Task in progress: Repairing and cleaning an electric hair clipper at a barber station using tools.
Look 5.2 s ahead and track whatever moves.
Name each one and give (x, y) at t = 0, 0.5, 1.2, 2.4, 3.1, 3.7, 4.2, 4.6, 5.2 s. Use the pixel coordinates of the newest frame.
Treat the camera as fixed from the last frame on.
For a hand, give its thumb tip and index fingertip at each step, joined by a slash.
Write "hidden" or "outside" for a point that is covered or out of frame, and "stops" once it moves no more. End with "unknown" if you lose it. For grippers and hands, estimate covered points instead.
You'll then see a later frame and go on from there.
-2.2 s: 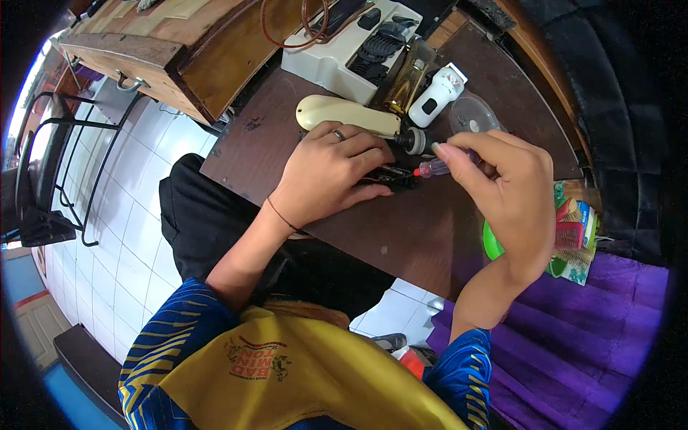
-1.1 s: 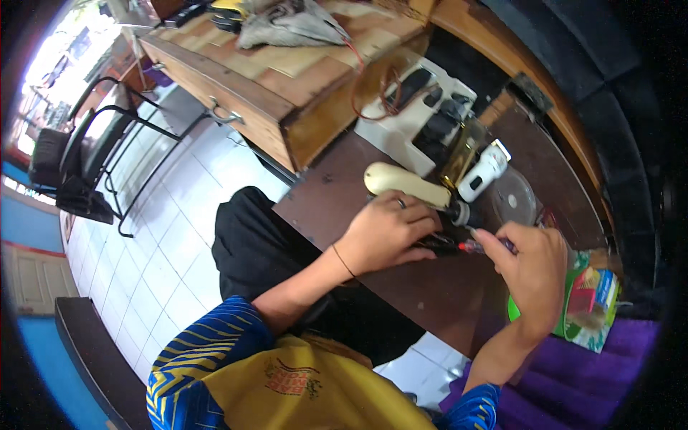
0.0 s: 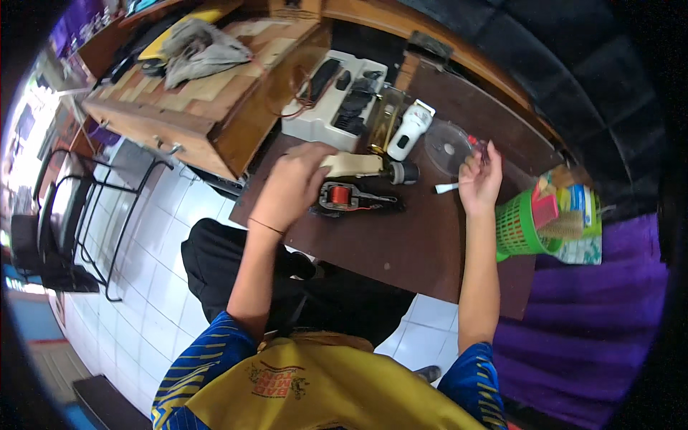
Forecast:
cream plastic clipper cover: (349, 164) (345, 167) (275, 164) (261, 188) (256, 180) (282, 201) (285, 210) (293, 218) (298, 210)
red-handled screwdriver: (474, 143) (461, 153) (441, 159) (425, 179) stops
small white cleaning brush: (445, 188) (445, 188) (445, 188) (445, 188) (457, 219) (295, 246) (306, 261) (338, 212) (286, 302)
left hand: (331, 172)/(335, 160) (324, 178)/(334, 149) (260, 155)/(255, 135) (204, 207)/(223, 113) (203, 165)/(253, 130) (230, 172)/(293, 158) (235, 178)/(298, 164) (244, 185)/(307, 180) (251, 173)/(312, 172)
right hand: (490, 146)/(483, 149) (475, 149)/(472, 155) (451, 151)/(448, 152) (460, 204)/(472, 170) (451, 229)/(448, 230) (275, 258)/(268, 243) (267, 282)/(273, 259) (291, 257)/(276, 227) (269, 312)/(251, 294)

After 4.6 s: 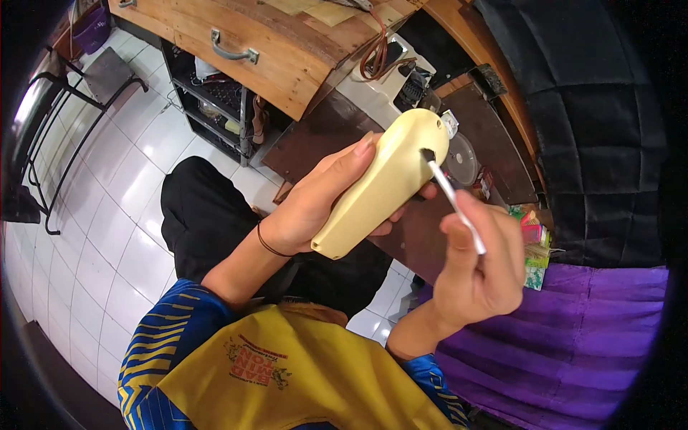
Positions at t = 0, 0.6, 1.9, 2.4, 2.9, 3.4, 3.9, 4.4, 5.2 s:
cream plastic clipper cover: (383, 183) (380, 177) (397, 198) (385, 187) (390, 190) (397, 189) (383, 167) (361, 154) (382, 177)
small white cleaning brush: (449, 193) (365, 267) (489, 186) (451, 197) (480, 187) (480, 182) (414, 209) (358, 269) (425, 193)
left hand: (363, 134)/(411, 153) (364, 123)/(414, 147) (396, 156)/(423, 150) (380, 149)/(407, 139) (387, 154)/(418, 145) (375, 152)/(425, 161) (354, 122)/(408, 127) (333, 111)/(392, 115) (357, 133)/(405, 132)
right hand: (426, 224)/(450, 197) (361, 278)/(366, 258) (494, 213)/(493, 177) (437, 236)/(441, 192) (482, 211)/(483, 182) (490, 204)/(484, 176) (425, 220)/(421, 199) (365, 265)/(366, 251) (421, 217)/(427, 186)

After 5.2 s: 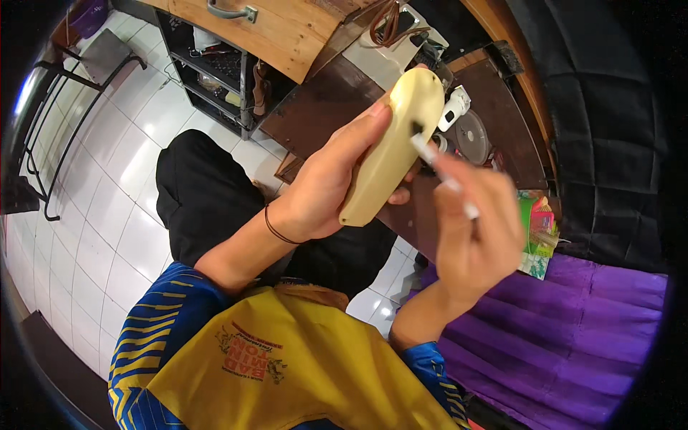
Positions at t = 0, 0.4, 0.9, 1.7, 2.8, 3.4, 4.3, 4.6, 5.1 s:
cream plastic clipper cover: (393, 146) (405, 159) (400, 154) (400, 143) (395, 129) (396, 137) (412, 163) (399, 155) (397, 152)
small white cleaning brush: (441, 168) (488, 161) (501, 163) (385, 214) (417, 211) (369, 227) (483, 164) (354, 239) (365, 235)
left hand: (367, 95)/(419, 99) (387, 118)/(430, 115) (402, 115)/(427, 90) (401, 113)/(428, 86) (400, 119)/(405, 76) (384, 94)/(422, 98) (403, 117)/(442, 137) (398, 108)/(437, 127) (392, 106)/(430, 120)
right hand: (438, 193)/(448, 157) (491, 183)/(479, 154) (493, 182)/(493, 147) (375, 228)/(387, 194) (409, 219)/(414, 198) (371, 229)/(372, 210) (493, 183)/(476, 155) (361, 245)/(365, 220) (373, 239)/(373, 218)

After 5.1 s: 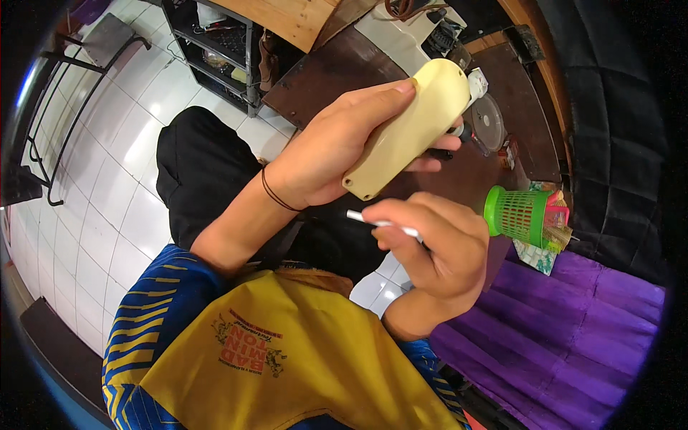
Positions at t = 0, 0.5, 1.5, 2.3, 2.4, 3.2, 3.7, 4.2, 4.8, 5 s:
cream plastic clipper cover: (411, 129) (420, 135) (416, 129) (407, 124) (409, 121) (420, 140) (415, 142) (408, 127) (417, 127) (417, 128)
small white cleaning brush: (374, 220) (422, 190) (444, 188) (406, 220) (454, 200) (408, 174) (423, 163) (417, 166) (441, 166) (454, 168)
left hand: (408, 77)/(448, 97) (422, 94)/(453, 104) (429, 92)/(450, 92) (430, 92)/(440, 90) (445, 109)/(444, 95) (410, 78)/(466, 113) (403, 78)/(457, 122) (394, 62)/(447, 94) (419, 86)/(449, 97) (423, 89)/(449, 94)
right hand: (382, 225)/(384, 201) (446, 193)/(428, 171) (449, 196)/(443, 173) (403, 231)/(410, 200) (452, 221)/(448, 184) (412, 184)/(414, 168) (423, 173)/(428, 156) (419, 179)/(422, 160) (444, 168)/(446, 149) (462, 172)/(463, 148)

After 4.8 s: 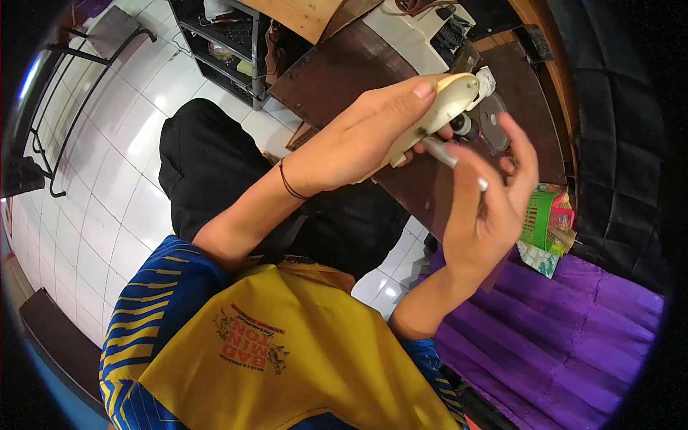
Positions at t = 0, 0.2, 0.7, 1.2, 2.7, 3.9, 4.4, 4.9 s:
cream plastic clipper cover: (425, 120) (425, 122) (403, 96) (401, 100) (413, 86) (262, 51) (323, 168) (347, 191)
small white cleaning brush: (449, 160) (463, 162) (393, 187) (377, 200) (418, 143) outside stops
grey cloth rag: hidden hidden hidden hidden hidden outside (326, 15) (443, 99)
left hand: (428, 78)/(457, 91) (432, 81)/(457, 88) (383, 40)/(436, 69) (373, 33)/(444, 68) (397, 48)/(445, 58) (213, 18)/(298, 3) (302, 53)/(338, 32) (420, 115)/(434, 87)
right hand: (451, 163)/(454, 143) (470, 167)/(471, 142) (398, 178)/(396, 169) (375, 199)/(375, 181) (438, 138)/(426, 131) unknown

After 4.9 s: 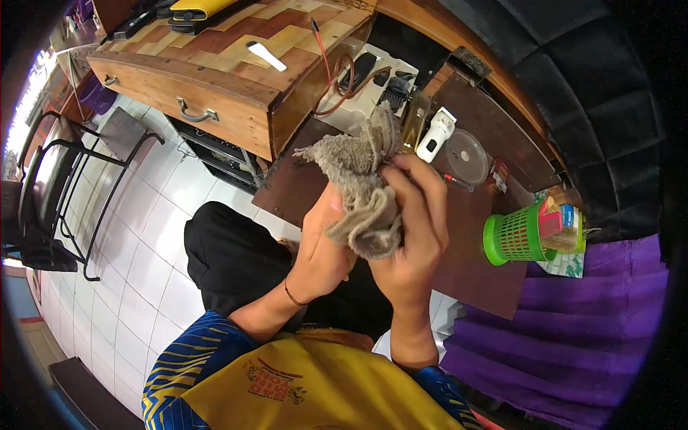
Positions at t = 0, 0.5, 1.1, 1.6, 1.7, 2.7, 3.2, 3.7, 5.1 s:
cream plastic clipper cover: (306, 271) (322, 288) (299, 280) (306, 221) (308, 213) (327, 180) (295, 190) (352, 202) (448, 220)
grey cloth rag: (361, 183) (358, 225) (339, 208) (392, 228) (440, 224) (330, 249) (305, 276) (427, 267) (462, 239)
left hand: (342, 204)/(362, 170) (328, 192)/(370, 152) (305, 187)/(348, 138) (277, 151)/(334, 134) (275, 145)/(333, 130) (288, 147)/(341, 139) (252, 140)/(303, 121) (307, 150)/(323, 155) (426, 258)/(437, 236)
right hand: (358, 209)/(381, 168) (342, 243)/(361, 203) (316, 233)/(339, 187) (351, 267)/(376, 225) (413, 251)/(442, 216) (282, 298)/(333, 207) (288, 304)/(297, 247) (411, 268)/(396, 250) (481, 245)/(453, 192)

